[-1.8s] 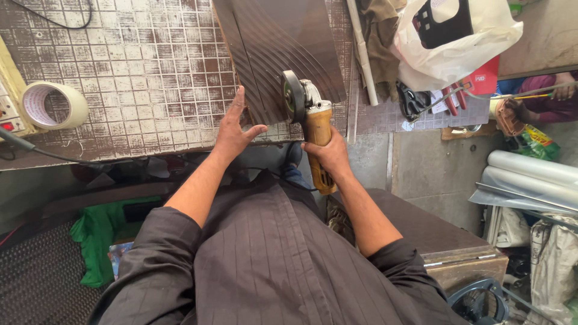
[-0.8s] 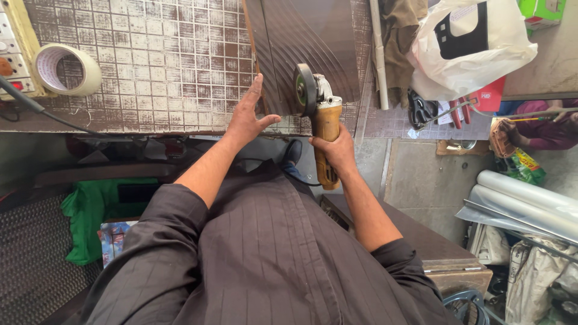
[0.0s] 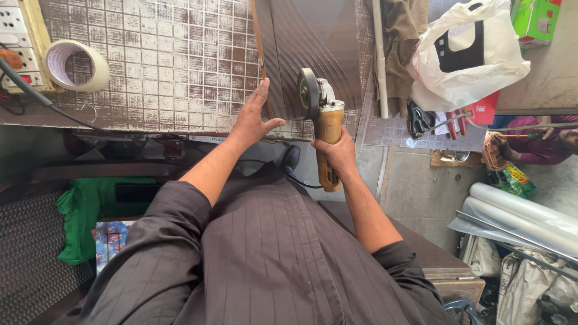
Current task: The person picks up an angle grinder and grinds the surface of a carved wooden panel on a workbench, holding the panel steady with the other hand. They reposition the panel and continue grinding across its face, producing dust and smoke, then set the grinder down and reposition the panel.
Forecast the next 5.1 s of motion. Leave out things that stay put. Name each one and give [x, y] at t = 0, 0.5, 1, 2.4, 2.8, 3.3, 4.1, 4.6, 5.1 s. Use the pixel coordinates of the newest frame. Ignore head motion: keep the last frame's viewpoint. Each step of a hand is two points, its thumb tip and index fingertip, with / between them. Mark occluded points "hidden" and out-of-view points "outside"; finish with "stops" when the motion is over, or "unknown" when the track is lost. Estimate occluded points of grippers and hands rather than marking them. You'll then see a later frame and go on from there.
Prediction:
yellow angle grinder: [329, 126] [331, 123] [333, 118] [334, 113] [335, 115] [337, 118] [336, 111] [335, 107] [333, 105]
right hand: [314, 142]/[325, 131] [315, 138]/[327, 127] [318, 135]/[329, 123] [319, 130]/[332, 118] [321, 133]/[331, 118] [322, 135]/[334, 121] [321, 129]/[332, 117] [320, 126]/[332, 115] [319, 124]/[332, 111]

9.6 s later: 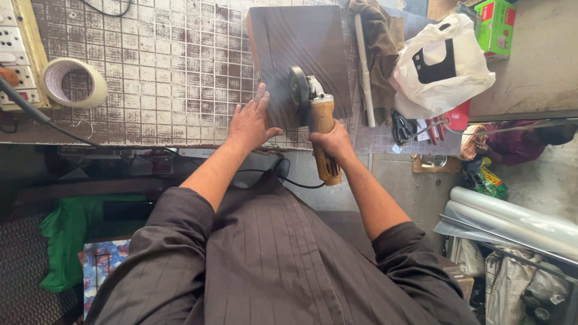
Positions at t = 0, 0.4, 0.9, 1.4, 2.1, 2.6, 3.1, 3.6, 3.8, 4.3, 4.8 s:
yellow angle grinder: [322, 117] [322, 116] [318, 116] [320, 111] [322, 109] [326, 111] [327, 106] [324, 105] [323, 104] [321, 102] [319, 99]
right hand: [310, 137]/[320, 125] [310, 136]/[320, 125] [308, 134]/[319, 123] [309, 132]/[320, 121] [309, 129]/[320, 118] [315, 131]/[328, 121] [316, 128]/[326, 119] [313, 126]/[323, 118] [311, 126]/[322, 117] [310, 123]/[320, 114] [307, 120]/[317, 112]

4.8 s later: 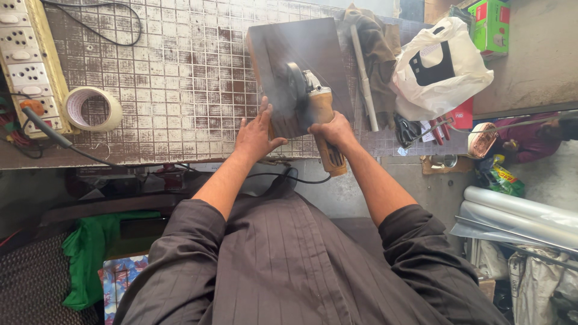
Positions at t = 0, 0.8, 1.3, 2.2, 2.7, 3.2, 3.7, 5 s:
yellow angle grinder: [321, 108] [320, 107] [320, 106] [331, 73] [349, 106] [353, 127] [336, 145] [327, 132]
left hand: [286, 144]/[269, 105] [287, 144]/[269, 105] [286, 144]/[270, 106] [290, 150]/[273, 111] [320, 164]/[300, 133] [337, 189]/[328, 161] [279, 147]/[266, 127] [282, 145]/[275, 116]
right hand: [311, 129]/[320, 121] [311, 127]/[321, 119] [310, 125]/[320, 117] [317, 96]/[329, 86] [329, 121]/[335, 115] [338, 141]/[341, 131] [321, 160]/[329, 148] [315, 151]/[323, 140]

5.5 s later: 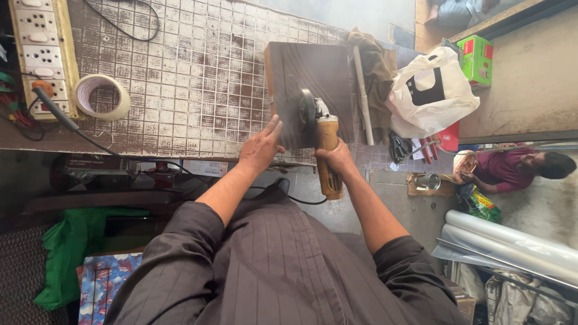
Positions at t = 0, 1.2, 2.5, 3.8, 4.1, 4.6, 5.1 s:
yellow angle grinder: [327, 135] [331, 143] [321, 127] [323, 122] [322, 121] [321, 117] [321, 114]
left hand: [283, 151]/[279, 123] [287, 151]/[281, 122] [284, 148]/[271, 118] [290, 147]/[269, 110] stops
right hand: [315, 153]/[324, 142] [319, 160]/[328, 149] [310, 144]/[320, 134] [311, 138]/[322, 130] [310, 138]/[321, 129] [309, 134]/[319, 126] [309, 131]/[319, 123]

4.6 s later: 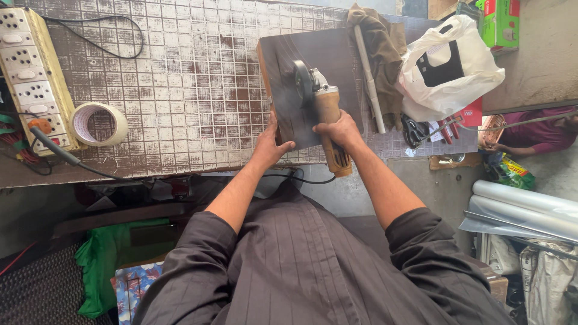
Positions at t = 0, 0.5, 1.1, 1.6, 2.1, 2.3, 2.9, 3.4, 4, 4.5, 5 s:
yellow angle grinder: [327, 108] [327, 105] [326, 102] [326, 99] [326, 96] [326, 94] [326, 91] [326, 88] [325, 83] [325, 85] [338, 126]
left hand: [295, 145]/[269, 107] [295, 144]/[270, 108] [295, 144]/[270, 107] [296, 144]/[271, 106] [297, 144]/[271, 107] [297, 144]/[271, 106] [297, 144]/[272, 108] [299, 144]/[272, 107] [298, 143]/[273, 106] [298, 138]/[270, 104] [294, 128]/[277, 106]
right hand: [316, 129]/[326, 118] [316, 126]/[326, 114] [315, 122]/[325, 112] [316, 119]/[324, 111] [314, 116]/[324, 106] [316, 115]/[323, 106] [316, 111]/[322, 105] [313, 106]/[319, 101] [309, 103]/[315, 99] [311, 105]/[318, 103] [326, 146]/[334, 138]

